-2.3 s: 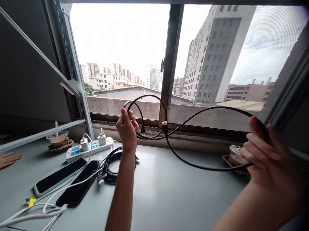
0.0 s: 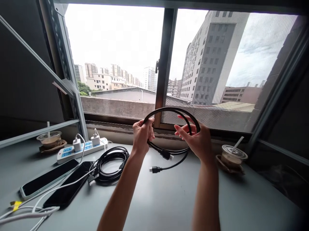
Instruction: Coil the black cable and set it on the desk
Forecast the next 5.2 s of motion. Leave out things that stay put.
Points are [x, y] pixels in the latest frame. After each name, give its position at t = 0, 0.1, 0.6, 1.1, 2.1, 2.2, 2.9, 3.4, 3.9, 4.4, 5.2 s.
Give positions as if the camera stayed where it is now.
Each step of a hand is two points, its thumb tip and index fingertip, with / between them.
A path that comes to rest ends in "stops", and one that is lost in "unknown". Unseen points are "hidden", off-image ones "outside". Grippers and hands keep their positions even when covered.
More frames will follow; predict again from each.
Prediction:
short black HDMI cable: [172, 133] [172, 129] [197, 128] [184, 126] [173, 130] [172, 131] [175, 133] [174, 136] [174, 138] [174, 141] [163, 150]
left hand: [155, 119]/[147, 133] [155, 118]/[144, 134] [179, 135]/[180, 151] [174, 138]/[179, 158] [149, 118]/[151, 129] [142, 112]/[150, 130] [162, 116]/[156, 132] [162, 117]/[159, 131] [164, 118]/[165, 122] [175, 125]/[172, 116] [169, 131]/[163, 135]
right hand: [176, 126]/[178, 116] [181, 122]/[179, 117] [213, 119]/[209, 115] [202, 128]/[196, 119] [188, 121]/[193, 109] [190, 120]/[193, 109] [188, 118]/[192, 119] [186, 120]/[183, 117] [183, 121]/[180, 117] [180, 123]/[175, 117] [170, 141]/[165, 124]

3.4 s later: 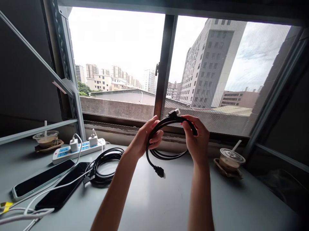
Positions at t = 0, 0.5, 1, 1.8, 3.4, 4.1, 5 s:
short black HDMI cable: [171, 138] [171, 140] [172, 143] [158, 151] [175, 132] [160, 163] [158, 164]
left hand: [160, 118]/[157, 132] [162, 119]/[163, 123] [173, 127]/[170, 118] [167, 133]/[162, 136] [161, 127]/[160, 127] [152, 160]/[149, 160] unknown
right hand: [184, 122]/[181, 119] [181, 123]/[178, 119] [178, 125]/[174, 119] [168, 143]/[164, 125] unknown

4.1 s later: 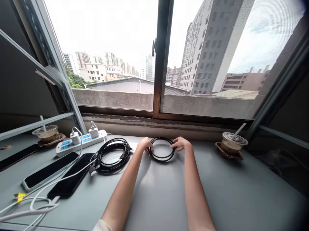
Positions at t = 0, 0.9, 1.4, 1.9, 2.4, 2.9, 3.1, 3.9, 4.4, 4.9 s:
right hand: [171, 143]/[171, 143] [179, 135]/[177, 132] [165, 146]/[168, 143] unknown

